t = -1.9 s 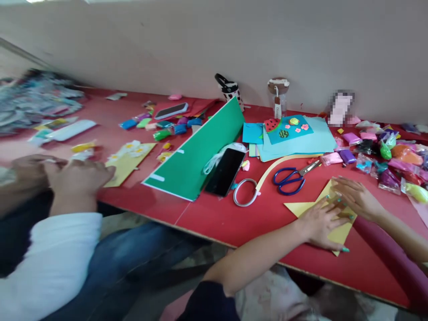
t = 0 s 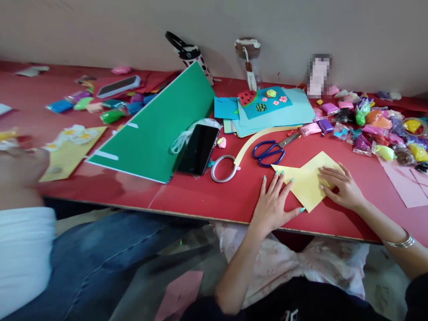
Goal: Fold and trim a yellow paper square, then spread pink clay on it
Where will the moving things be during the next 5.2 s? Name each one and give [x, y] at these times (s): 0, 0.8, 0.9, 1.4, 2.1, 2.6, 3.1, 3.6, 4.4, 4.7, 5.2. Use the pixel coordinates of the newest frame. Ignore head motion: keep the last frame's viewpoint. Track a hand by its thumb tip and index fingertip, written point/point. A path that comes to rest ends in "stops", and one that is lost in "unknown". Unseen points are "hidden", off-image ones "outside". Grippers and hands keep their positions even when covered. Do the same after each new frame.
left hand: [301, 209]/[293, 181] [300, 208]/[290, 177] [300, 209]/[289, 176] [300, 207]/[289, 178] [298, 207]/[289, 179] [300, 207]/[289, 177] [297, 201]/[291, 179] [296, 200]/[291, 179] [296, 199]/[288, 176] [295, 199]/[288, 177] [292, 196]/[288, 177]
right hand: [323, 186]/[316, 177] [323, 189]/[315, 178] [323, 191]/[315, 179] [323, 189]/[317, 177] [316, 208]/[310, 176] [316, 204]/[310, 177] [316, 205]/[309, 178] [311, 211]/[300, 189] [308, 210]/[297, 191] stops

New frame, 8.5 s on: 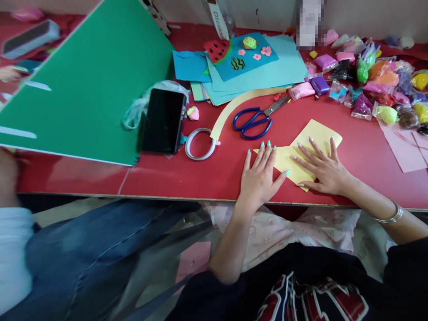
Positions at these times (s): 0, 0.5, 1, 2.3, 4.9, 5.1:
right hand: [299, 184]/[292, 155] [299, 183]/[290, 156] [299, 183]/[290, 156] [322, 162]/[315, 140] [312, 14]/[312, 35] [321, 13]/[329, 2]

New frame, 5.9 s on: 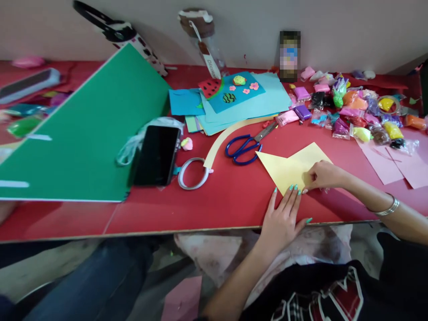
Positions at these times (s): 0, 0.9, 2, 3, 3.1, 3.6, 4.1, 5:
folded yellow paper sheet: [296, 169] [303, 179] [335, 213] [316, 242] [306, 248] [305, 242] [304, 239] [313, 249]
left hand: [310, 217]/[302, 193] [296, 221]/[294, 202] [298, 223]/[294, 232] [292, 242]/[293, 240] [287, 241]/[292, 239] [288, 229]/[290, 220] [287, 227]/[288, 218] [315, 225]/[313, 226]
right hand: [303, 190]/[316, 186] [337, 163]/[338, 155] [368, 220]/[377, 184] [347, 223]/[346, 184] [338, 234]/[331, 188] [325, 222]/[325, 216] [328, 215]/[337, 222] [321, 229]/[337, 231]

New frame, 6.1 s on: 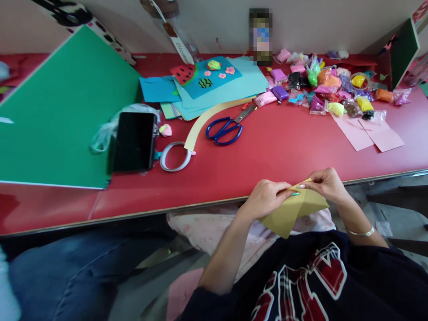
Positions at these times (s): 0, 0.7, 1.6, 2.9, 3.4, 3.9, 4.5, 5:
folded yellow paper sheet: [294, 206] [272, 163] [271, 149] [274, 149] [274, 152] [276, 149] stops
left hand: [292, 190]/[296, 191] [282, 135]/[279, 143] [275, 130]/[272, 139] [276, 127]/[280, 126] [277, 130]/[280, 131] [275, 132]/[272, 136] [274, 133]/[271, 143] [275, 134]/[263, 145]
right hand: [295, 185]/[306, 191] [279, 133]/[283, 135] [277, 123]/[285, 118] [276, 120]/[280, 118] [275, 124]/[276, 126] [284, 115]/[287, 118] [278, 129]/[280, 131] [278, 129]/[280, 131]

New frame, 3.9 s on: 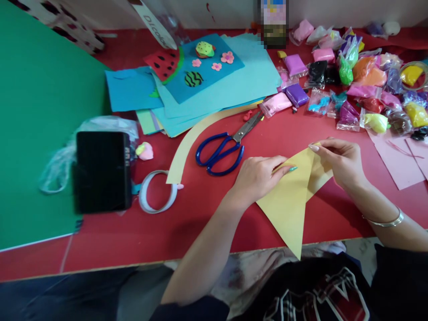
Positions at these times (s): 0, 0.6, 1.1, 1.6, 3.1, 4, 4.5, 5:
folded yellow paper sheet: [295, 192] [293, 193] [294, 193] [292, 195] [291, 195] [295, 167] [294, 170] [293, 173]
left hand: [294, 165]/[288, 165] [293, 170]/[287, 177] [294, 172]/[276, 183] [294, 172]/[273, 185] [291, 172]/[278, 184] [279, 152]/[270, 148] [276, 148]/[270, 139] [273, 151]/[271, 146]
right hand: [309, 145]/[312, 146] [301, 173]/[302, 166] [300, 171]/[302, 165] [298, 171]/[301, 166] [299, 170]/[299, 163] [315, 143]/[319, 140] [311, 145]/[318, 146] [309, 148]/[317, 147]

